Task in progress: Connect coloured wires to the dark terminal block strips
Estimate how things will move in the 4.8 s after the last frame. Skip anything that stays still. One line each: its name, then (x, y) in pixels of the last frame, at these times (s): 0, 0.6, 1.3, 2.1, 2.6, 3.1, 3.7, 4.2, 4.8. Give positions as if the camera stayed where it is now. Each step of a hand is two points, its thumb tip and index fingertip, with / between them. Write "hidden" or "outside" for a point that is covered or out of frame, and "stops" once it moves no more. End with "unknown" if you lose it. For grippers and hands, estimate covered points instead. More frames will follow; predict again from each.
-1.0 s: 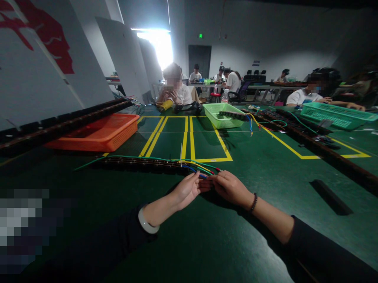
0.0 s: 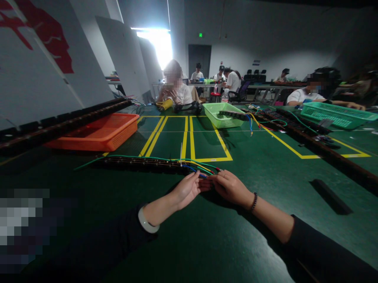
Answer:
left hand: (201, 172)/(206, 175) (201, 172)/(206, 176) (201, 172)/(206, 176) (201, 173)/(206, 176) (201, 173)/(205, 176) (200, 173)/(205, 175) (201, 173)/(205, 175) (201, 173)/(205, 178) (204, 174)/(205, 184)

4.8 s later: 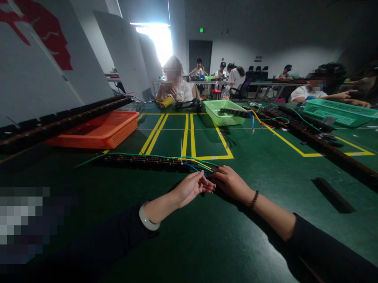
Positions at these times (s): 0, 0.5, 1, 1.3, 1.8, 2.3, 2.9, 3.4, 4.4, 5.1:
left hand: (205, 172)/(206, 182) (205, 171)/(206, 182) (206, 172)/(206, 182) (204, 170)/(207, 181) (199, 167)/(207, 173) (200, 170)/(202, 171) (201, 168)/(205, 172) (200, 168)/(207, 175) (201, 167)/(207, 173) (203, 171)/(206, 173)
right hand: (213, 179)/(210, 179) (214, 173)/(211, 168) (200, 173)/(198, 164) (199, 170)/(207, 171) (202, 172)/(206, 174) (201, 181)/(199, 175) (209, 182)/(205, 178) (211, 182)/(208, 181) (213, 166)/(208, 163) (211, 181)/(206, 176)

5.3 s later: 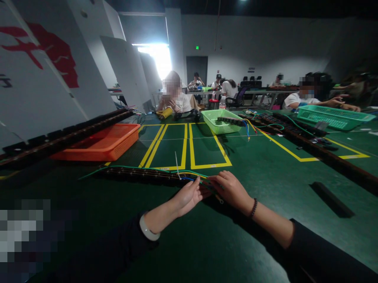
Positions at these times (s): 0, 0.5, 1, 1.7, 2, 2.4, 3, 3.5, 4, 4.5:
left hand: (202, 179)/(206, 181) (200, 178)/(205, 184) (200, 178)/(206, 183) (200, 177)/(208, 182) (198, 176)/(205, 185) (198, 176)/(204, 185) (198, 176)/(206, 184) (205, 179)/(212, 198) (208, 183)/(213, 204) (219, 203)/(215, 223)
right hand: (212, 183)/(208, 180) (213, 185)/(207, 180) (211, 195)/(205, 186) (215, 185)/(210, 182) (215, 181)/(211, 182) (215, 186)/(211, 183) (212, 194)/(207, 191) (215, 188)/(208, 184) (211, 193)/(210, 194) (201, 180)/(199, 168)

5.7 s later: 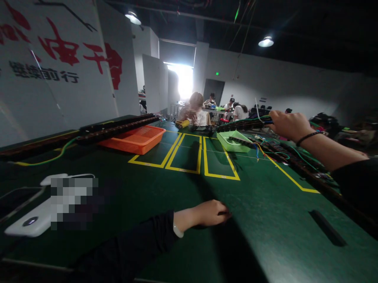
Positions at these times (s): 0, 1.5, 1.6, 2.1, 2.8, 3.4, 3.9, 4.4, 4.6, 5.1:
dark terminal block strip with green wire and white cable tie: (245, 123) (233, 140) stops
long dark terminal block strip with red, yellow and blue wires: (121, 124) (121, 124) (121, 124) (121, 124) (121, 124) (128, 126) (129, 125) (131, 126) (133, 128) (136, 126)
left hand: (230, 219)/(227, 223) (230, 219)/(224, 223) (229, 218)/(224, 224) (232, 223)/(224, 226) (165, 148)/(165, 141) (107, 140)/(106, 128) (112, 135)/(110, 135) (119, 138)/(119, 133) (122, 139)/(120, 133) (128, 137)/(123, 133)
right hand: (266, 125)/(273, 117) (236, 143)/(239, 138) (226, 146)/(226, 139) (195, 186)/(191, 179) stops

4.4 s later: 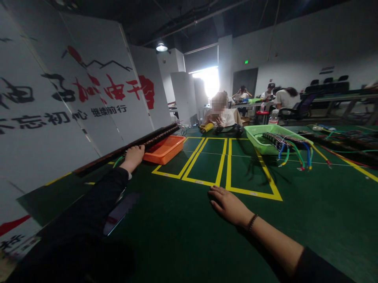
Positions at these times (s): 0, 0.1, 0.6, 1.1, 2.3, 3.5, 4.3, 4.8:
long dark terminal block strip with red, yellow and blue wires: (154, 139) (155, 140) (158, 138) (158, 137) hidden (197, 186) (187, 195) (181, 203)
left hand: (141, 152)/(142, 147) (143, 153)/(142, 148) (148, 150)/(144, 146) (148, 147)/(143, 143) unknown
right hand: (213, 203)/(209, 193) (213, 203)/(209, 193) (213, 203)/(209, 193) (214, 203)/(209, 193) (219, 194)/(219, 175) (237, 212)/(234, 194) (196, 202)/(191, 186) (245, 205)/(243, 192)

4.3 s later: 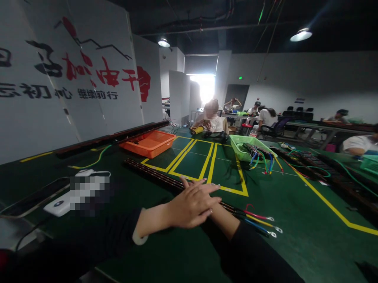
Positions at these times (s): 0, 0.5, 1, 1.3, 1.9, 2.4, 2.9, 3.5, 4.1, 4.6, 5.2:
long dark terminal block strip with red, yellow and blue wires: (174, 183) (171, 186) (166, 184) (161, 182) (160, 184) (162, 184) (164, 186) stops
left hand: (210, 213)/(221, 201) (221, 248)/(236, 246) (244, 224)/(250, 232) (229, 209)/(238, 214) (225, 205)/(229, 209) (226, 206)/(228, 208) (225, 204)/(234, 209) (223, 205)/(232, 208) (225, 205)/(233, 210) (224, 204)/(233, 209) (224, 203)/(235, 214)
right hand: (180, 192)/(178, 178) (220, 195)/(220, 185) (235, 212)/(242, 218) (223, 212)/(225, 213) (226, 211)/(224, 210) (227, 214)/(223, 209) (231, 211)/(232, 212) (233, 207)/(240, 216) (232, 200)/(237, 206) (239, 211)/(248, 221) (236, 207)/(244, 214)

